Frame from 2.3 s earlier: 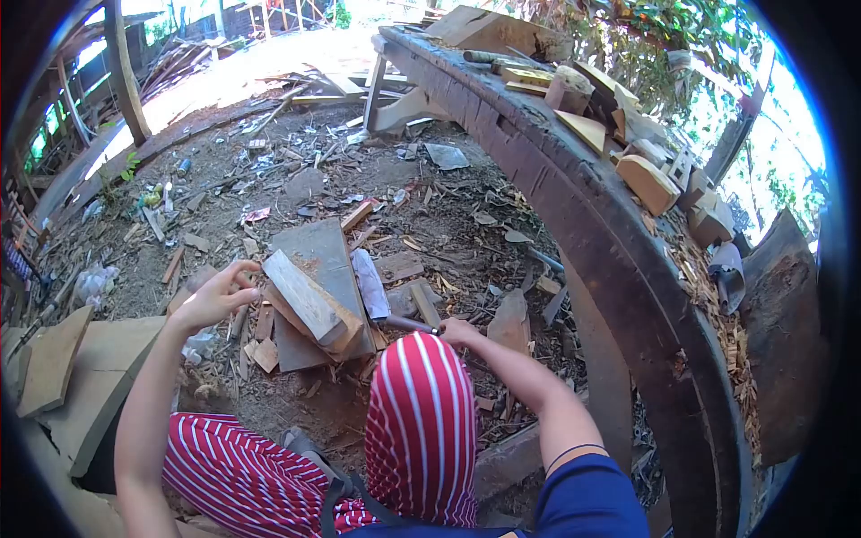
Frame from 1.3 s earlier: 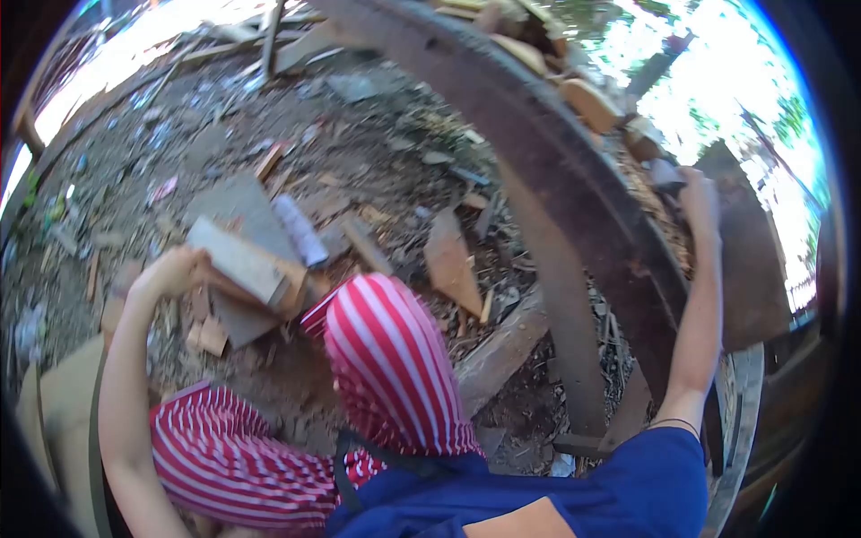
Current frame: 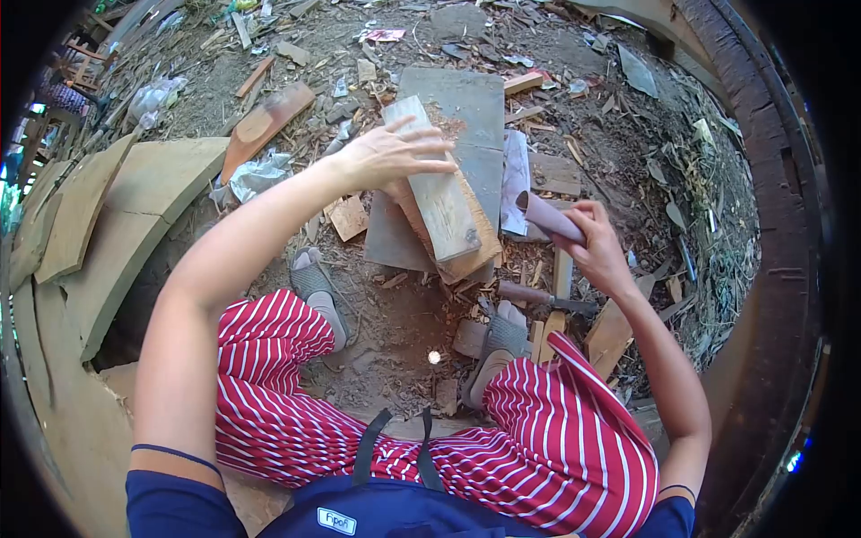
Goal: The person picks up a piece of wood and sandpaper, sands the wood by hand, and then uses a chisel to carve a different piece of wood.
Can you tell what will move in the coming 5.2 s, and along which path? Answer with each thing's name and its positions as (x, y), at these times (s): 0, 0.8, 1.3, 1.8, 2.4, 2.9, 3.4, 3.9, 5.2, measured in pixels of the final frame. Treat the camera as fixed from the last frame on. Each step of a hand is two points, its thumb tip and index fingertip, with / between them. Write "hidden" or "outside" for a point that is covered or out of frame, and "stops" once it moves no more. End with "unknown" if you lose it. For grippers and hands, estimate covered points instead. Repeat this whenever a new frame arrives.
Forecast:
folded dark purple sandpaper: (549, 217) (583, 225) (613, 256) (603, 271) (556, 175) (441, 148) (408, 107) (408, 128) (429, 132)
weathered grey wooden plank: (432, 179) (433, 191) (463, 186) (455, 204) stops
left hand: (391, 200)/(460, 166) (440, 156)/(442, 184) (445, 205)/(466, 157) (430, 229)/(454, 172) (579, 159)/(568, 153) (453, 99)/(463, 119) (414, 71)/(416, 86) (423, 83)/(425, 99) (445, 87)/(442, 104)
right hand: (564, 235)/(562, 212) (587, 229)/(585, 214) (610, 262)/(617, 248) (598, 282)/(595, 275) (566, 215)/(579, 160) unknown

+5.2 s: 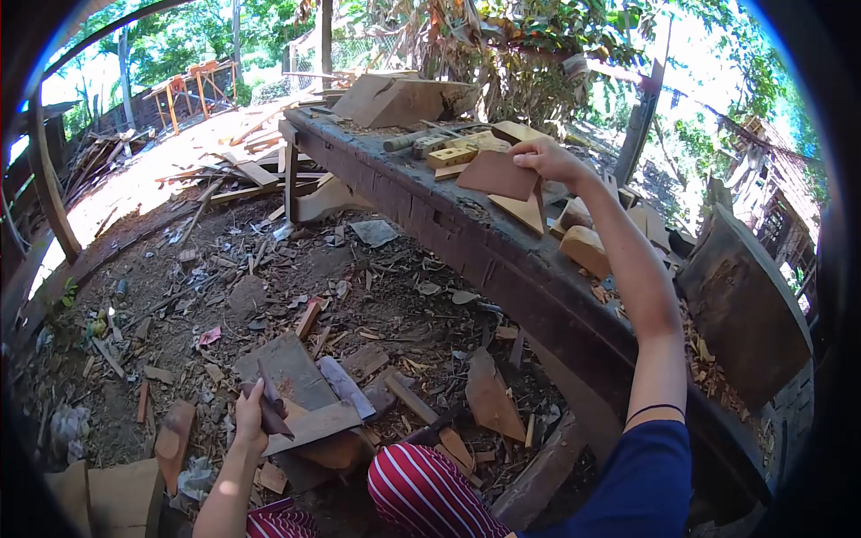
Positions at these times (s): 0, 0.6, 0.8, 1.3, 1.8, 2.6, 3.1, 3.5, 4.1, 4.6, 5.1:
folded dark purple sandpaper: (269, 403) (270, 401) (268, 405) (236, 418) (184, 463) (265, 433) (329, 407) (329, 405) (318, 395) (291, 409) (282, 417)
curved light brown wood block: (492, 162) (492, 162) (490, 154) (486, 111) (287, 444) (296, 437) (301, 432) (291, 420) (294, 426) (293, 437) (290, 447)
flat brown sandpaper sheet: (498, 175) (500, 195) (500, 195) (500, 195) hidden hidden hidden hidden hidden hidden hidden
left hand: (259, 380)/(264, 388) (259, 377)/(265, 386) (256, 380)/(262, 388) (224, 391)/(232, 398) (169, 447)/(177, 448) (247, 424)/(248, 422) (327, 432)/(297, 392) (287, 404)/(282, 396) (270, 404)/(269, 400) (270, 411)/(271, 406) (265, 419)/(270, 411)
right hand: (515, 159)/(509, 157) (498, 182)/(503, 162) (475, 162)/(503, 141) (512, 89)/(478, 98) (301, 460)/(271, 421) (298, 430)/(286, 403) (331, 414)/(324, 406) (335, 416)/(339, 402) (331, 402)/(324, 385) (302, 421)/(298, 409) (295, 424)/(287, 411)

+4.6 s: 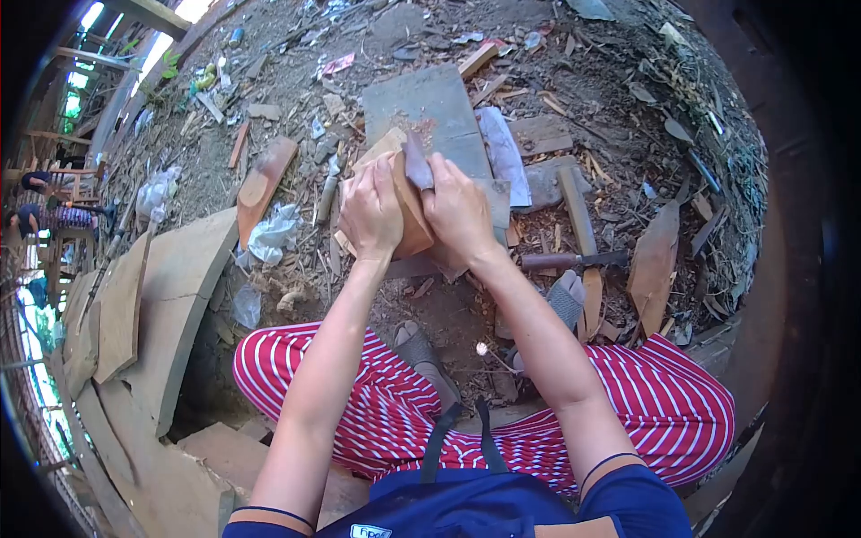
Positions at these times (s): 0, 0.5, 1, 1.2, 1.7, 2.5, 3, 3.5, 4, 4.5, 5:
folded dark purple sandpaper: (418, 164) (398, 174) (392, 181) (412, 140) (504, 148) (570, 187) (571, 174) (398, 215) (450, 139) (419, 174) (411, 159)
curved light brown wood block: (405, 208) (395, 223) (392, 223) (394, 211) (378, 199) (425, 182) (450, 202) (411, 202) stops
weathered grey wooden plank: (487, 203) (487, 203) (487, 203) (487, 203) (431, 200) (497, 206) (525, 184) (540, 173) stops
left hand: (381, 160)/(388, 153) (369, 171)/(384, 160) (352, 183)/(375, 168) (360, 186)/(369, 171) (352, 179)/(367, 169) (399, 147)/(408, 136) (462, 172)/(447, 148) (368, 195)/(390, 178) (380, 190)/(395, 176) (401, 190)/(388, 174) (395, 187)/(395, 169)
right hand: (429, 187)/(430, 166) (415, 190)/(410, 167) (411, 198)/(407, 177) (427, 158)/(425, 141) (497, 158)/(510, 152) (559, 195)/(569, 185) (565, 176)/(573, 169) (424, 229)/(414, 206) (447, 147)/(452, 136) (420, 185)/(430, 162) (426, 168)/(435, 158)

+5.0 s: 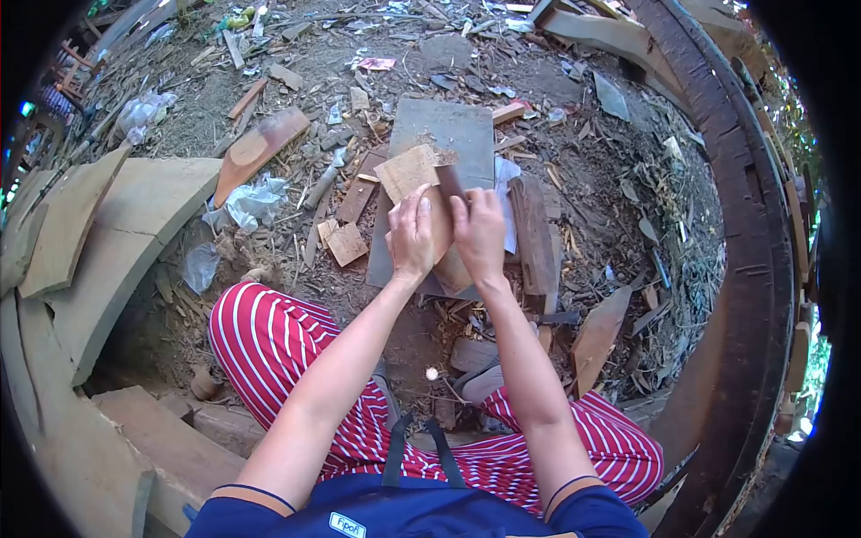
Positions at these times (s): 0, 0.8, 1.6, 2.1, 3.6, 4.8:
folded dark purple sandpaper: (449, 184) (447, 198) (437, 208) (465, 173) (427, 172) (459, 166)
right hand: (461, 198)/(469, 192) (447, 209)/(455, 200) (439, 233)/(445, 217) (459, 197)/(467, 196) (428, 194)/(437, 185) (457, 184)/(472, 178)

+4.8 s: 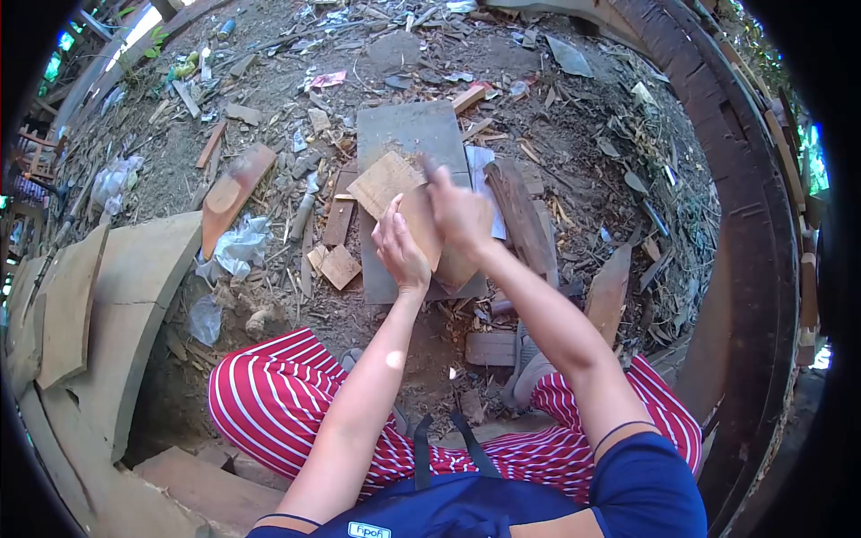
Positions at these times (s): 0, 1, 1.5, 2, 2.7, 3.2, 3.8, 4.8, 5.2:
folded dark purple sandpaper: (428, 169) (437, 166) (438, 194) (430, 229) (421, 163) (410, 170) (430, 135) (448, 197) (449, 197)
curved light brown wood block: (421, 229) (424, 223) (424, 223) (426, 220) (422, 225) (423, 225) (426, 223) (445, 254) (438, 248)
thick tan wood slab: (401, 204) (401, 204) (401, 204) (401, 204) (401, 204) (401, 204) (401, 204) (400, 251) (397, 248)
left hand: (395, 215)/(399, 198) (398, 216)/(402, 197) (397, 216)/(401, 196) (395, 218)/(399, 198) (398, 212)/(401, 194) (401, 213)/(401, 195) (414, 216)/(394, 204) (437, 239)/(423, 218) (455, 273)/(419, 218)
right hand: (429, 189)/(443, 178) (437, 173)/(447, 165) (433, 219)/(446, 208) (432, 247)/(441, 230) (420, 186)/(430, 169) (412, 195)/(418, 177) (428, 135)/(434, 145) (455, 208)/(465, 204) (448, 216)/(463, 207)

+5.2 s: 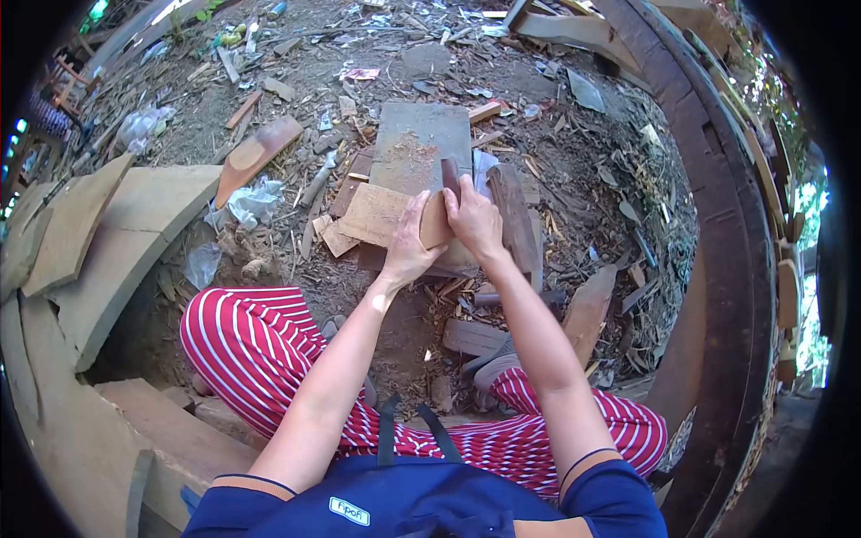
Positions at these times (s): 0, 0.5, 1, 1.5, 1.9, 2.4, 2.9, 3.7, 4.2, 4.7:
folded dark purple sandpaper: (451, 176) (447, 179) (417, 183) (420, 206) (414, 194) (470, 168) (487, 183) (448, 207) (467, 174) (446, 185)
left hand: (445, 246)/(422, 191) (445, 246)/(425, 197) (436, 251)/(422, 204) (436, 248)/(420, 206) (440, 247)/(426, 207) (444, 250)/(422, 199) (447, 253)/(422, 197) (434, 184)/(449, 186) stops
right hand: (448, 192)/(462, 187) (440, 195)/(455, 198) (425, 211)/(426, 207) (432, 232)/(434, 228) (418, 221)/(424, 217) (458, 190)/(463, 188) (481, 190)/(486, 188) (456, 223)/(460, 225) (466, 191)/(469, 196) (447, 205)/(451, 203)

